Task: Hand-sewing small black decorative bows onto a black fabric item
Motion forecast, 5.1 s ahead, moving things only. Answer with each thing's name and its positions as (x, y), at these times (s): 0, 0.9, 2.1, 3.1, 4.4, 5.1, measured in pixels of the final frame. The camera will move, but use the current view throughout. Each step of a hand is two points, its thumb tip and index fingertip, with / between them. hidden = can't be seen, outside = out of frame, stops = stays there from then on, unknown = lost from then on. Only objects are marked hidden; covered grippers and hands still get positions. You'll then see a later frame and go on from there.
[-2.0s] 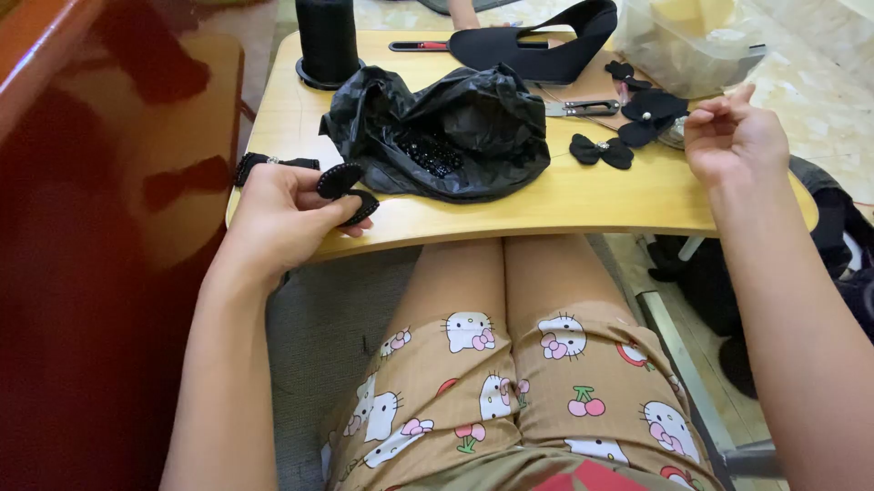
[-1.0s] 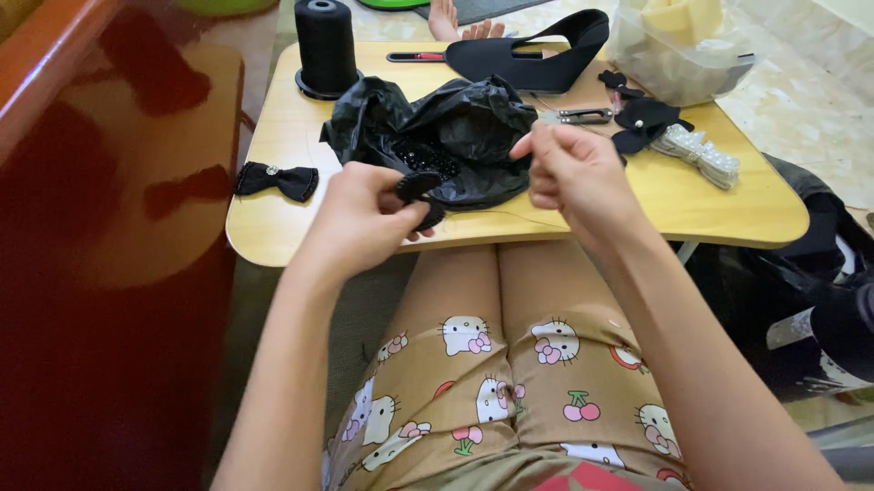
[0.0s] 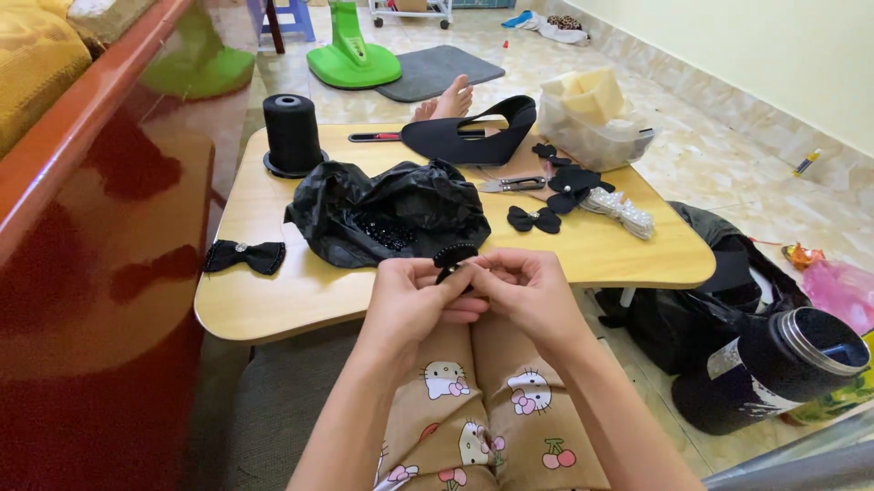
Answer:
black bow with beaded edges: (455, 263) (434, 273) (448, 259) (298, 270) (305, 295) (305, 295)
sewing needle with thread: hidden (454, 257) (473, 267) hidden (427, 202) (419, 211)
left hand: (477, 265)/(477, 276) (457, 275)/(457, 266) (475, 265)/(472, 266) (308, 270)/(293, 280) (418, 274)/(407, 272) (424, 285)/(415, 282)
right hand: (461, 265)/(457, 265) (480, 245)/(461, 254) (488, 255)/(492, 282) (535, 247)/(516, 245) (435, 210)/(429, 206) (428, 217)/(425, 216)

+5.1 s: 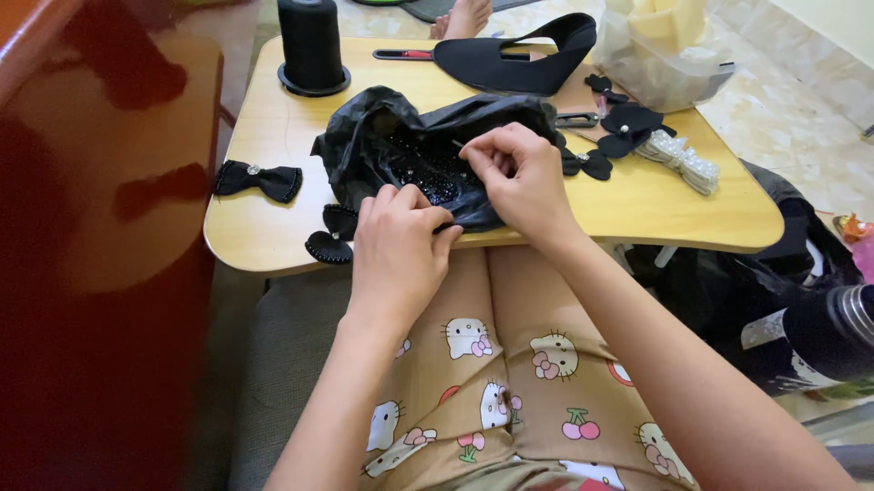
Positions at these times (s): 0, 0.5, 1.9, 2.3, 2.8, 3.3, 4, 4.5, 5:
sewing needle with thread: (459, 145) (451, 155) (440, 190) (432, 184) (435, 187) (433, 189) (440, 189) (444, 187) (441, 193)
left hand: (457, 231)/(449, 227) (423, 184)/(417, 190) (412, 198)/(429, 162) (408, 208)/(417, 147) (405, 207)/(412, 142) (411, 210)/(415, 171) (410, 207)/(409, 190) stops
right hand: (468, 153)/(465, 151) (462, 170)/(457, 157) (454, 201)/(444, 190) (445, 193)/(435, 172) (450, 196)/(441, 187) (446, 195)/(438, 185) (458, 199)/(451, 188) stops

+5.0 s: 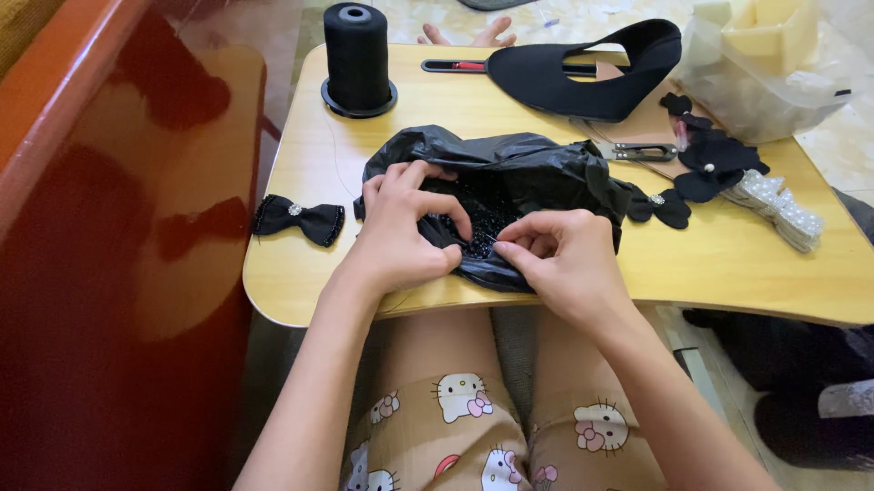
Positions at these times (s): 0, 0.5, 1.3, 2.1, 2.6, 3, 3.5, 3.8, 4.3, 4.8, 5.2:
black plastic bag of beads: (492, 205) (491, 204) (490, 204) (491, 204) (490, 203) (488, 203) (489, 210) (498, 229) stops
sewing needle with thread: (489, 241) (482, 234) (476, 234) (485, 220) (478, 230) (479, 233) (483, 213) (562, 208) (596, 235) (609, 235) hidden
left hand: (454, 257)/(460, 240) (453, 254)/(453, 239) (454, 252)/(453, 239) (451, 250)/(452, 225) (453, 251)/(452, 226) (452, 252)/(451, 226) (460, 231)/(454, 200) (452, 203)/(457, 197) (537, 230)/(541, 216) (624, 262)/(630, 241) (591, 327)/(593, 332)
right hand: (509, 248)/(499, 233) (498, 245)/(490, 237) (497, 245)/(488, 237) (500, 230)/(487, 216) (494, 239)/(488, 229) (494, 239)/(487, 232) (495, 225)/(498, 207) (570, 224)/(561, 218) (608, 252)/(583, 251) (608, 267)/(587, 266) (633, 285)/(625, 288)

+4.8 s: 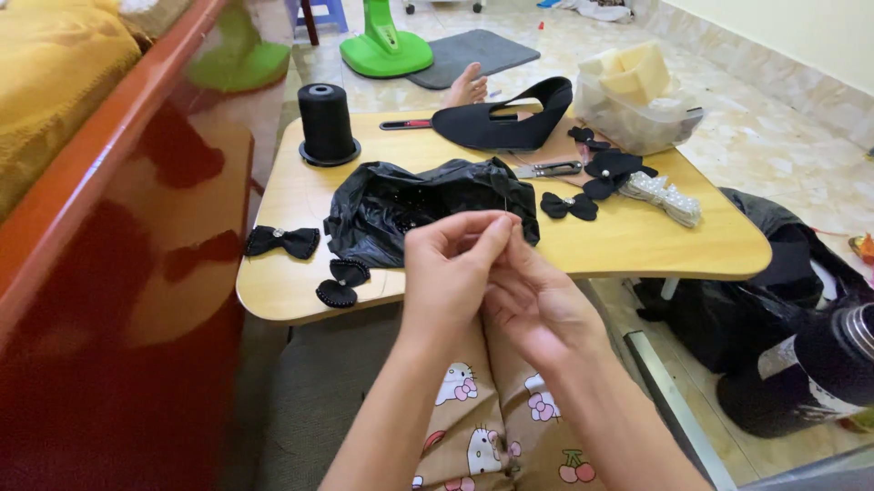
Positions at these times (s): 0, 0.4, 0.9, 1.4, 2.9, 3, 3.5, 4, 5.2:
black bow with beaded edges: (341, 282) (341, 282) (341, 282) (455, 345) (448, 314) (466, 308) (465, 282) (456, 262) (459, 250)
sewing needle with thread: (507, 206) hidden hidden hidden hidden hidden hidden hidden (480, 267)
left hand: (511, 216)/(514, 202) (500, 267)/(500, 269) (488, 260)/(484, 267) (411, 255)/(411, 266) (477, 297)/(474, 281) (478, 313)/(471, 289) (474, 302)/(471, 268) (455, 249)/(467, 269) (464, 266)/(473, 253)
right hand: (508, 227)/(499, 233) (513, 224)/(508, 227) (511, 219)/(506, 226) (711, 167)/(711, 191) (467, 264)/(468, 277) (481, 257)/(480, 263) (475, 290)/(482, 282) (467, 285)/(459, 279) (493, 274)/(491, 276)

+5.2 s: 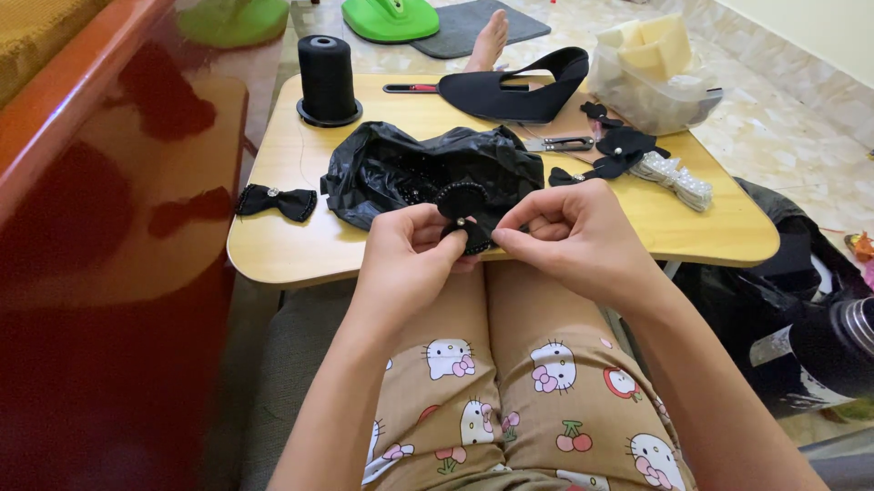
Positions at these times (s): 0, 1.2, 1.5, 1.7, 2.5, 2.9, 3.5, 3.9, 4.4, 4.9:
black bow with beaded edges: (463, 220) (446, 230) (372, 221) (331, 211) (246, 224) (265, 230) (436, 221) (498, 225) (457, 226) (450, 217)
small black bow with rounded petals: (567, 177) (567, 177) (567, 180) (601, 231) (628, 326) (628, 326) (628, 326) (627, 323) (633, 303) (603, 116)
left hand: (470, 233)/(480, 221) (478, 252)/(474, 220) (387, 221)/(392, 193) (342, 213)/(343, 191) (245, 213)/(242, 196) (272, 219)/(265, 201) (462, 222)/(457, 206) (527, 231)/(519, 212) (483, 228)/(476, 210) (473, 221)/(468, 207)
right hand: (501, 243)/(499, 245) (508, 230)/(500, 236) (579, 190)/(569, 194) (626, 183)/(632, 194) (655, 203)/(660, 216) (637, 186)/(640, 202) (656, 251)/(661, 239) (610, 317)/(636, 301) (645, 295)/(638, 281) (625, 113)/(628, 108)

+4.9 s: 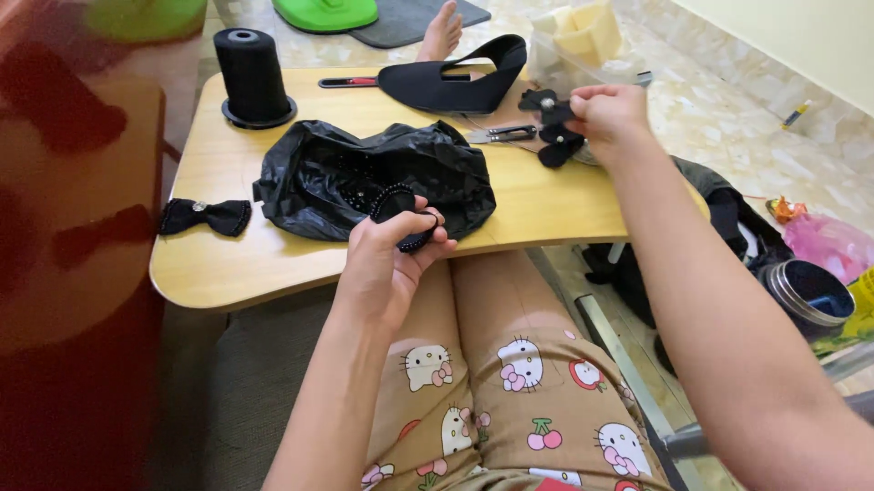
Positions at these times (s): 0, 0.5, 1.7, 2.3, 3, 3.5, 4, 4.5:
black bow with beaded edges: (403, 218) (403, 221) (396, 231) (389, 231) (410, 222) stops
small black bow with rounded petals: (548, 105) (528, 109) stops
left hand: (427, 221)/(421, 206) (431, 224)/(423, 206) (429, 249)/(421, 234) (421, 241)/(412, 229) (426, 243)/(412, 232) (409, 234)/(423, 248) (412, 239)/(426, 252) (432, 241)/(436, 250)
right hand: (569, 101)/(571, 96) (576, 258)/(569, 234) (520, 129)/(548, 80) (383, 224)/(384, 244) (413, 220)/(413, 226) (430, 210)/(428, 233) (434, 246)/(432, 246) (434, 246)/(433, 239)

